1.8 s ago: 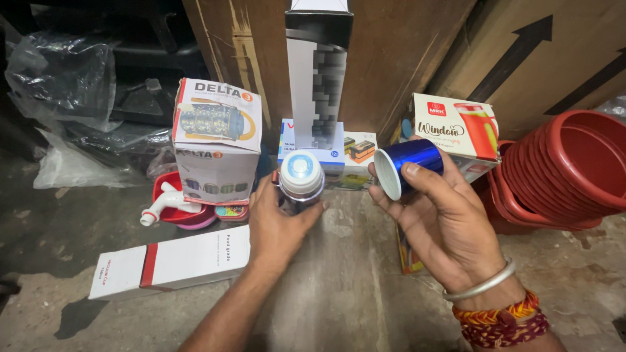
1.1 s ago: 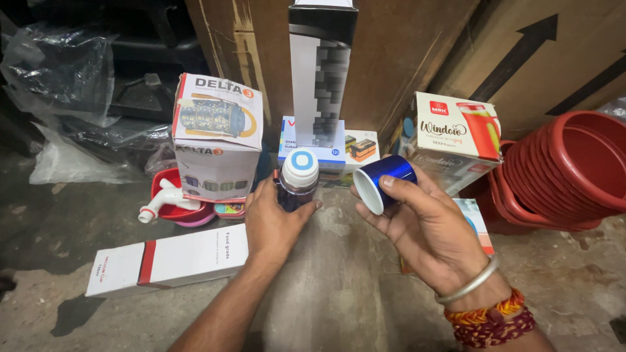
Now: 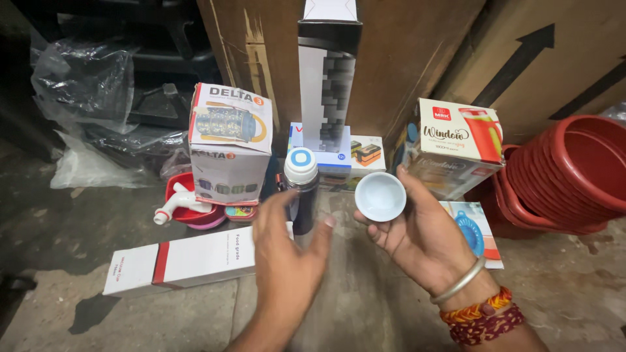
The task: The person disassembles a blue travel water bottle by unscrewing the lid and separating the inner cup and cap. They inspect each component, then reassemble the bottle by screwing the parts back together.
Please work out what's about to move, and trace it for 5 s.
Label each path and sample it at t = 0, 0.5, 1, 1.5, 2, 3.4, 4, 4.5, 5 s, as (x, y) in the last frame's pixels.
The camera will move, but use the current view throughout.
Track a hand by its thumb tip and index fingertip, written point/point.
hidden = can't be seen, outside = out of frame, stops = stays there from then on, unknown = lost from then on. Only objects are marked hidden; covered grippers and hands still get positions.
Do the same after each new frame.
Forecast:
shiny blue cup lid with white lining: (380, 198) (355, 211) (330, 217) (329, 217) (332, 216) (350, 231) (340, 209) (353, 202) (342, 209)
left hand: (328, 222)/(292, 192) (363, 239)/(343, 184) (328, 203)/(329, 188) (311, 195)/(330, 212) (315, 197)/(334, 211) (335, 215)/(347, 214) (333, 230)/(329, 187) (349, 227)/(339, 178) (343, 230)/(327, 187)
right hand: (403, 170)/(377, 178) (381, 191)/(352, 208) (339, 242)/(332, 214) (328, 250)/(324, 233) (332, 248)/(328, 227) (365, 221)/(365, 221) (376, 194)/(371, 194) (369, 201)/(354, 202) (356, 214)/(342, 216)

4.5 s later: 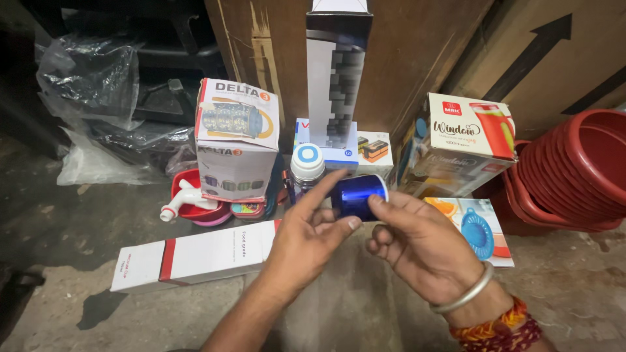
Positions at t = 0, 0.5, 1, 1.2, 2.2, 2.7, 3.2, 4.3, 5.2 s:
shiny blue cup lid with white lining: (360, 198) (348, 204) (334, 220) (332, 222) (361, 215) (351, 208) (349, 202) (358, 203) (354, 208)
left hand: (357, 222)/(346, 173) (350, 226)/(334, 182) (309, 190)/(336, 207) (307, 186)/(332, 208) (355, 229)/(350, 194) (345, 211)/(348, 193) (333, 200)/(346, 200) (359, 230)/(349, 188) (340, 205)/(357, 218)
right hand: (376, 196)/(361, 198) (363, 209)/(349, 211) (365, 224)/(361, 215) (377, 201)/(378, 190) (370, 206)/(355, 205) (364, 210)/(358, 186) (362, 219)/(349, 209) (367, 208)/(352, 213) (370, 200)/(354, 212)

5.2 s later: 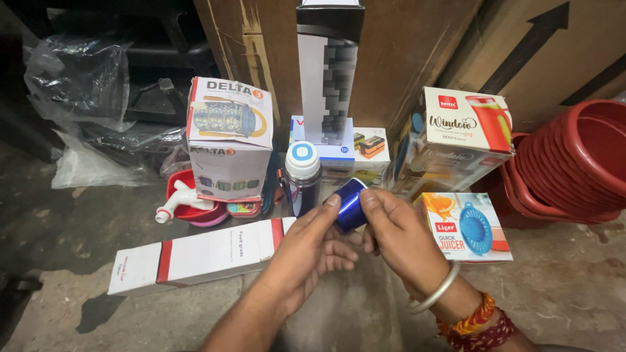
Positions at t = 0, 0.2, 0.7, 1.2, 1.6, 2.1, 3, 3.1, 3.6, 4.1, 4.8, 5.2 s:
left hand: (335, 202)/(352, 214) (354, 226)/(339, 177) (344, 209)/(345, 185) (318, 193)/(345, 209) (348, 223)/(344, 176) (346, 217)/(339, 185) (324, 203)/(341, 205) (338, 207)/(353, 211) (333, 207)/(349, 211) (337, 212)/(340, 209) (331, 206)/(342, 209) (325, 203)/(341, 214)
right hand: (365, 196)/(349, 208) (363, 196)/(348, 212) (360, 196)/(349, 216) (354, 206)/(341, 217) (367, 194)/(350, 207) (379, 184)/(365, 193) (346, 219)/(354, 183) (356, 203)/(358, 179) (355, 210)/(349, 187) (353, 216)/(356, 182) (352, 227)/(350, 189) (351, 225)/(350, 191)

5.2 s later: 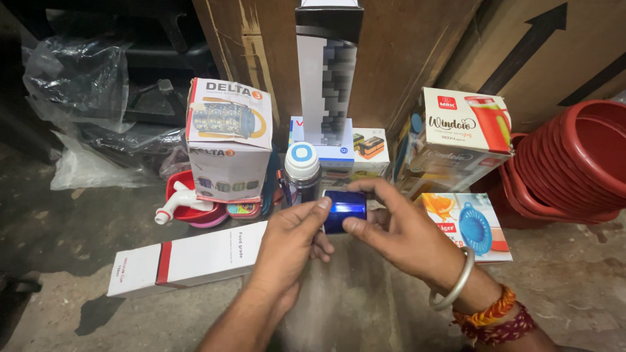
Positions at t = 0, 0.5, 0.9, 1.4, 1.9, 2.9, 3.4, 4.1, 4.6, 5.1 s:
dark blue steel bottle body: (303, 191) (303, 191) (303, 191) (303, 191) (303, 191) (300, 191) (304, 195) (338, 212) (348, 212) (352, 224)
shiny blue cup lid with white lining: (344, 211) (353, 211) (351, 217) (340, 222) (367, 168) (366, 152) (364, 148) (372, 147) stops
white stopper cap with blue ring: (302, 158) (302, 158) (302, 158) (302, 158) (302, 158) (302, 159) (309, 165) (349, 195) (370, 193) (376, 202)
left hand: (325, 204)/(341, 215) (332, 211)/(348, 215) (336, 214)/(351, 217) (315, 203)/(326, 216) (285, 184)/(286, 183) (315, 198)/(287, 157) (319, 203)/(291, 160) (338, 227)/(331, 181) (356, 239)/(333, 180) (361, 249)/(339, 188)
right hand: (350, 226)/(349, 192) (343, 224)/(349, 187) (362, 205)/(355, 192) (324, 233)/(339, 196) (351, 179)/(381, 143) (368, 162)/(378, 132) (370, 174)/(372, 129) (344, 224)/(361, 178) (351, 218)/(362, 182) (359, 218)/(379, 187)

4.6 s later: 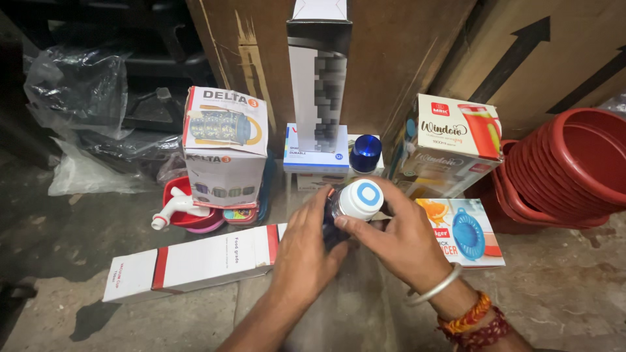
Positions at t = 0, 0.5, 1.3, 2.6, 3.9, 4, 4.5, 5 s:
dark blue steel bottle body: (339, 217) (344, 229) (337, 223) (308, 206) (302, 190) stops
white stopper cap with blue ring: (362, 198) (367, 207) (365, 206) (362, 208) (351, 208) stops
left hand: (349, 244)/(326, 186) (354, 254)/(332, 194) (348, 247)/(325, 195) (316, 223)/(287, 186) (346, 238)/(337, 193) (345, 237)/(335, 192) stops
right hand: (343, 223)/(353, 187) (351, 222)/(370, 192) (382, 232)/(358, 201) (380, 208)/(360, 190) (358, 230)/(351, 183) (356, 230)/(350, 185) (358, 232)/(354, 186) (356, 235)/(353, 180)

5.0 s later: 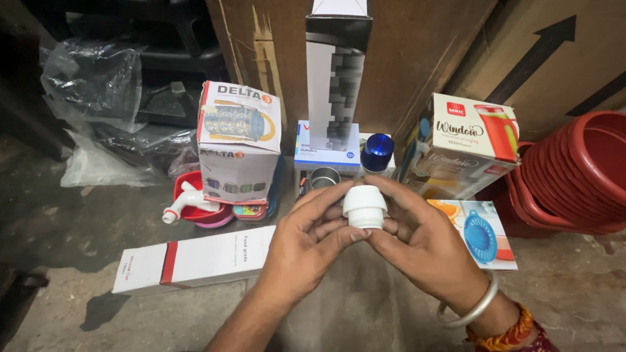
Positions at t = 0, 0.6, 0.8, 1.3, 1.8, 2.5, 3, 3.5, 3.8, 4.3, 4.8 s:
left hand: (357, 232)/(352, 185) (359, 233)/(353, 186) (369, 234)/(352, 182) (364, 239)/(357, 193) (369, 238)/(359, 195) (344, 204)/(350, 193) (342, 206)/(353, 201) (336, 205)/(338, 202) (337, 209)/(332, 202) (333, 203)/(342, 203) (331, 201)/(354, 201)
right hand: (372, 234)/(370, 178) (369, 234)/(370, 183) (369, 233)/(372, 179) (364, 246)/(372, 198) (360, 248)/(368, 201) (361, 239)/(364, 185) (367, 240)/(367, 186) (376, 230)/(377, 177) (384, 215)/(370, 198) (373, 229)/(371, 193) (374, 231)/(374, 196)

